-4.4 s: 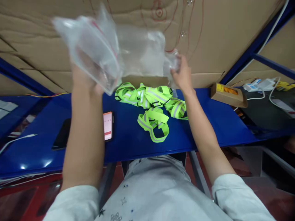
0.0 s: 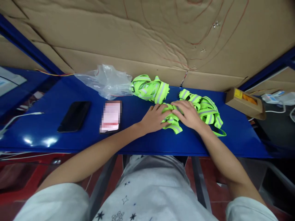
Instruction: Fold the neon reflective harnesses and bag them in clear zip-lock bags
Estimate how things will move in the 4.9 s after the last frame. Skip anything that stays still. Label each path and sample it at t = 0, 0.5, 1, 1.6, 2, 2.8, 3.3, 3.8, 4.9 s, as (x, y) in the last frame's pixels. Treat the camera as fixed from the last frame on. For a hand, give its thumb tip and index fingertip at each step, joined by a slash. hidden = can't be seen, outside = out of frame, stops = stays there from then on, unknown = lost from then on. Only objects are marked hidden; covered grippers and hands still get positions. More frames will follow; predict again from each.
clear zip-lock bags: (107, 83) (107, 83) (107, 83) (107, 83) (107, 83) (107, 83) (107, 83) (92, 72) (96, 76)
neon reflective harness: (171, 119) (173, 114) (176, 110) (171, 107) (170, 108) (173, 112) (173, 112) (183, 99) (174, 94)
neon reflective harness: (150, 89) (150, 89) (150, 89) (150, 89) (150, 89) (149, 89) (151, 84) (162, 85) (162, 85)
neon reflective harness: (206, 110) (206, 110) (206, 110) (206, 110) (206, 110) (203, 110) (214, 104) stops
left hand: (169, 123)/(172, 112) (169, 118)/(177, 119) (171, 126)/(177, 117) (171, 115)/(167, 102) (164, 102)/(160, 95) (147, 100)/(144, 86) (142, 86)/(139, 67) (125, 83)/(120, 73) (160, 91)/(160, 90)
right hand: (175, 109)/(171, 104) (180, 106)/(174, 99) (183, 101)/(180, 98) (178, 110)/(177, 97) (171, 116)/(176, 99) (194, 118)/(197, 103) (190, 100)/(190, 87) (177, 113)/(174, 107) (193, 70)/(183, 67)

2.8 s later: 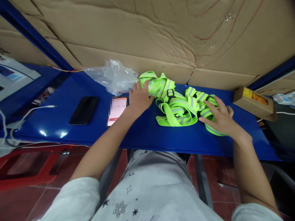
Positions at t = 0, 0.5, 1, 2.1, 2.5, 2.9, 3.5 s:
clear zip-lock bags: (113, 77) (113, 77) (102, 68) (105, 71) stops
neon reflective harness: (177, 110) (177, 110) (188, 97) (180, 91) (171, 115) (169, 118) (165, 124)
neon reflective harness: (156, 85) (159, 81) (170, 81) stops
neon reflective harness: (208, 109) (221, 102) stops
left hand: (153, 98)/(149, 83) (148, 83)/(146, 64) (131, 79)/(126, 70) (166, 88)/(167, 87) (178, 99)/(183, 86) (167, 103)/(169, 100) (167, 105)/(169, 99)
right hand: (199, 117)/(203, 102) (196, 99)/(197, 85) (182, 112)/(179, 105) (201, 67)/(190, 64) (189, 89)/(178, 85) (193, 97)/(190, 81) (178, 103)/(176, 100)

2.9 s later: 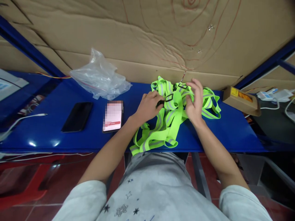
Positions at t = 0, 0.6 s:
neon reflective harness: (164, 120) (161, 126)
right hand: (184, 99)/(181, 84) (171, 104)/(170, 102)

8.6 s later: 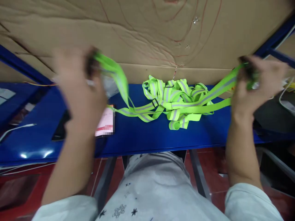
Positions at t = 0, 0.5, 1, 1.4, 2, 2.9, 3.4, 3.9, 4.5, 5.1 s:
neon reflective harness: hidden (157, 107) (158, 107) (159, 107) (155, 98) (157, 104) (157, 106) (160, 110) (161, 109) (158, 74)

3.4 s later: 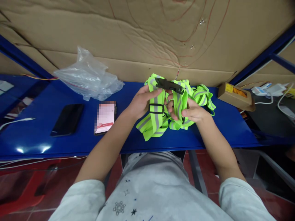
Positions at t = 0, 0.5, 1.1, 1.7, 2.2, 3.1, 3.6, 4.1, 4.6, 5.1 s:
neon reflective harness: (160, 106) (163, 109) (164, 108) (166, 73) (168, 76) (162, 113) (170, 106) (163, 115) (167, 113) (174, 104)
left hand: (164, 90)/(166, 91) (172, 114)/(172, 116) (177, 108)/(177, 95) (184, 81)/(181, 54) (176, 95)/(191, 90) (168, 105)/(172, 103) (171, 121)/(178, 116) (164, 96)/(171, 102) (170, 111)/(174, 111) (174, 126)/(180, 119)
right hand: (182, 114)/(169, 101) (186, 107)/(184, 112) (172, 97)/(163, 95) (179, 67)/(175, 44) (182, 57)/(175, 42) (166, 103)/(163, 97) (178, 103)/(177, 90) (170, 111)/(161, 102) (170, 104)/(168, 100) (179, 93)/(176, 94)

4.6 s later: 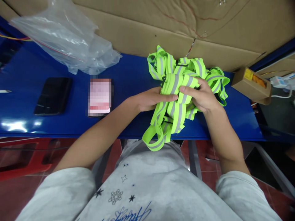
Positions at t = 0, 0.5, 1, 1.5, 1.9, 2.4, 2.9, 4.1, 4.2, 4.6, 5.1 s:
neon reflective harness: (174, 98) (186, 87) (175, 98) (175, 94) (175, 92) (185, 81) (186, 81) (173, 89) (174, 89) (172, 88) (172, 84)
left hand: (179, 96)/(182, 97) (183, 116)/(190, 108) (176, 82)/(182, 88) (179, 104)/(181, 83) (182, 103)/(176, 68) (186, 109)/(188, 97) (182, 106)/(183, 96) (174, 98)/(178, 91) (175, 101)/(179, 90) (169, 97)/(176, 84) (169, 85)/(171, 76)
right hand: (181, 88)/(177, 83) (196, 72)/(190, 74) (182, 96)/(172, 87) (180, 93)/(174, 71) (176, 92)/(173, 83) (193, 72)/(187, 73) (195, 72)/(189, 69) (188, 95)/(177, 72) (190, 89)/(180, 69) (173, 93)/(175, 78) (176, 93)/(172, 78)

